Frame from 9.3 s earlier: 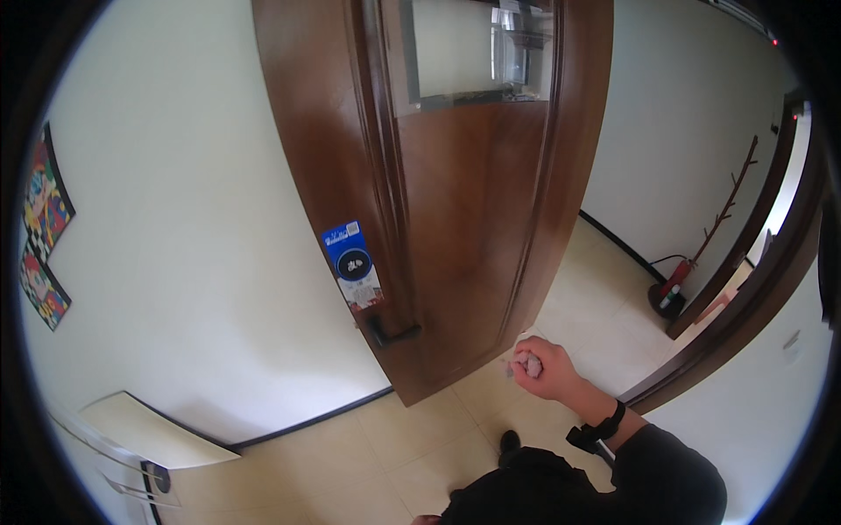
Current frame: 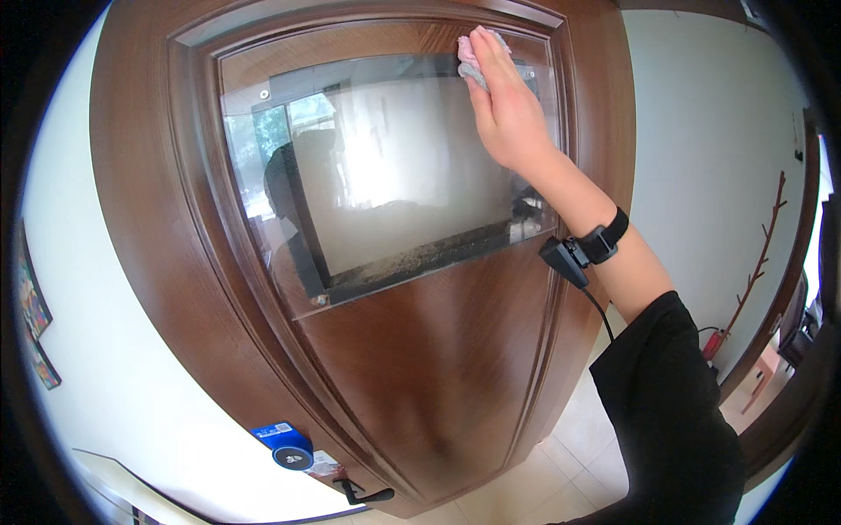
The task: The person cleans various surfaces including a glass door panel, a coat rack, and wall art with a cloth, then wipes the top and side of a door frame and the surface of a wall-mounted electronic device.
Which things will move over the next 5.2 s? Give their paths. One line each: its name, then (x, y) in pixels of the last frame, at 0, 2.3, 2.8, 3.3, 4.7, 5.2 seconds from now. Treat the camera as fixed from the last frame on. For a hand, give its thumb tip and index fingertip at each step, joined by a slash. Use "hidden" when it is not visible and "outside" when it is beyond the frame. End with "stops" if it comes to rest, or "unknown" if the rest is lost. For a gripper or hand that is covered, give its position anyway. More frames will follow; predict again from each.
pink and grey cleaning cloth: (476, 55) (386, 115) (487, 110) (211, 409) (280, 521) (246, 521)
right hand: (474, 90)/(477, 45) (385, 166)/(374, 120) (479, 130)/(494, 93) (220, 414)/(196, 379) (276, 519)/(278, 513) (247, 524)/(253, 524)

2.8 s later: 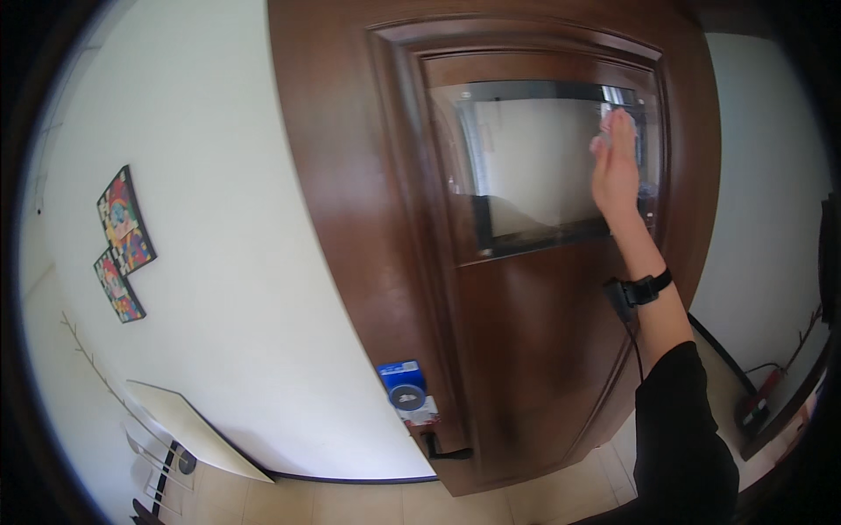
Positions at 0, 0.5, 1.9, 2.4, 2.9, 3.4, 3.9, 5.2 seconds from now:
pink and grey cleaning cloth: (611, 127) (363, 335) (339, 473) (302, 469) (196, 463) (225, 457) (204, 457) (176, 444)
right hand: (605, 142)/(616, 114) (373, 339)/(356, 307) (335, 470)/(339, 466) (302, 472)/(307, 473) (187, 455)/(193, 457) (223, 458)/(226, 457) (201, 457)/(206, 458) (174, 441)/(178, 446)

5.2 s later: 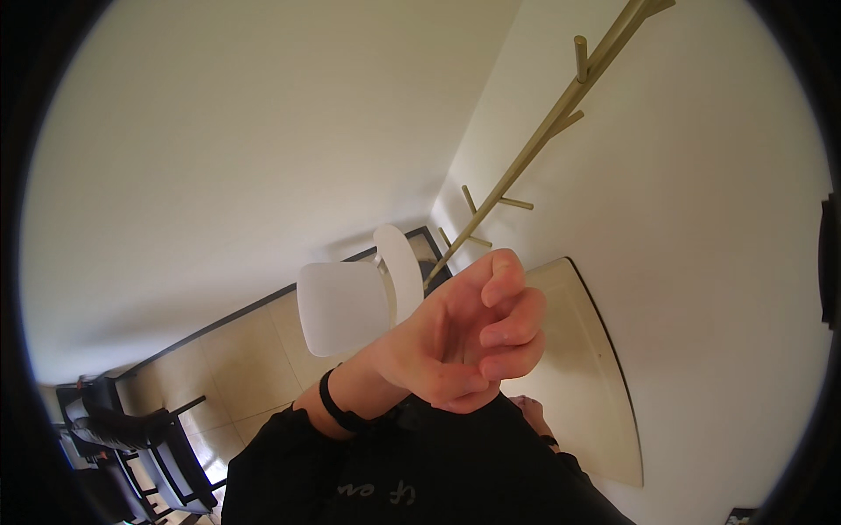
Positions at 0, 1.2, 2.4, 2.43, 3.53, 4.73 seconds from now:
pink and grey cleaning cloth: (518, 403) (519, 403) (520, 405) (520, 405) (625, 242) hidden
left hand: (481, 394)/(485, 300) (484, 352)/(486, 271) (493, 366)/(501, 299) (493, 365)/(501, 300) (353, 324)/(351, 295) (312, 309)/(310, 303)
right hand: (520, 398)/(513, 400) (523, 397)/(515, 399) (525, 396)/(518, 400) (525, 396)/(518, 400) (657, 244)/(642, 250) unknown

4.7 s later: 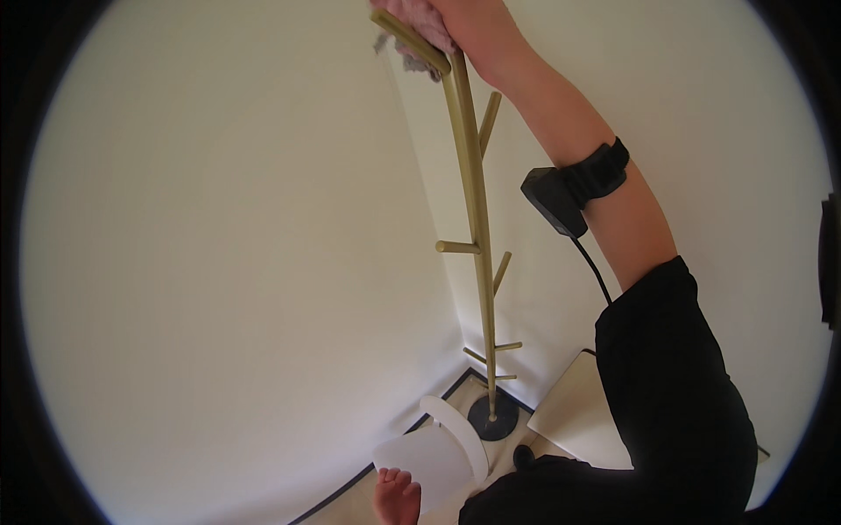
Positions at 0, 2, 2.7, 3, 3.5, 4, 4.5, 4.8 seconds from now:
pink and grey cleaning cloth: (414, 29) hidden (494, 275) (479, 275) (527, 262) (539, 238) (536, 282) (526, 276)
left hand: (385, 484)/(382, 481) (392, 499)/(384, 492) (418, 482)/(409, 471) (396, 468)/(388, 458) (396, 461)/(389, 455) (392, 458)/(385, 452) (400, 512)/(390, 515) outside
right hand: outside/(411, 13) (511, 208)/(502, 213) (488, 239)/(499, 235) (497, 232)/(492, 249) (518, 261)/(520, 250) (526, 249)/(550, 216) (527, 289)/(545, 255) (516, 287)/(530, 258)

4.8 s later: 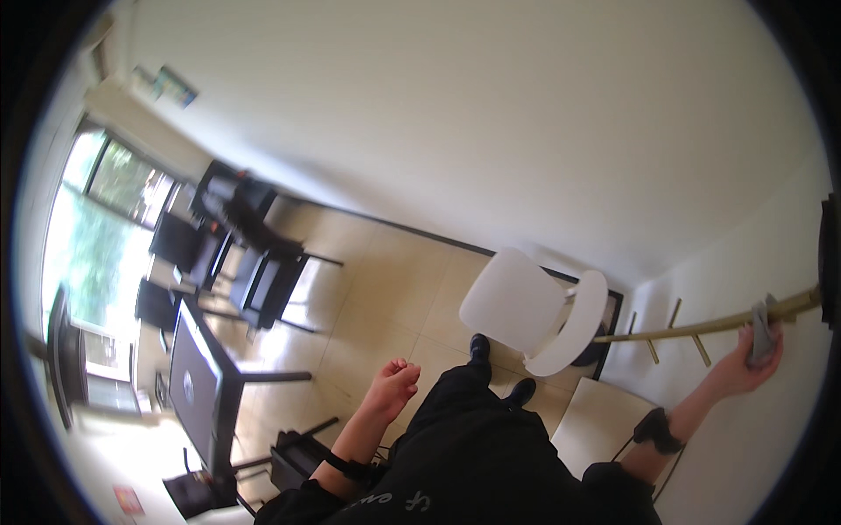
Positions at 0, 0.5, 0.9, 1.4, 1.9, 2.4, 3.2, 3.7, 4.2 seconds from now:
pink and grey cleaning cloth: (761, 333) (531, 345) (314, 362) (280, 321) (267, 242) (250, 214) (188, 116) (150, 72) (157, 70)
left hand: (415, 368)/(403, 366) (361, 423)/(352, 418) (358, 462)/(356, 450) (311, 437)/(309, 431) (262, 373)/(259, 368) (240, 312)/(241, 307) (219, 264)/(219, 262) (231, 191)/(228, 191) (229, 188)/(227, 188)
right hand: (752, 325)/(774, 332) (531, 344)/(553, 324) (317, 366)/(305, 352) (283, 325)/(273, 312) (269, 248)/(265, 236) (252, 218)/(250, 208) (183, 109)/(186, 105) (151, 72)/(147, 71) (163, 78)/(162, 78)

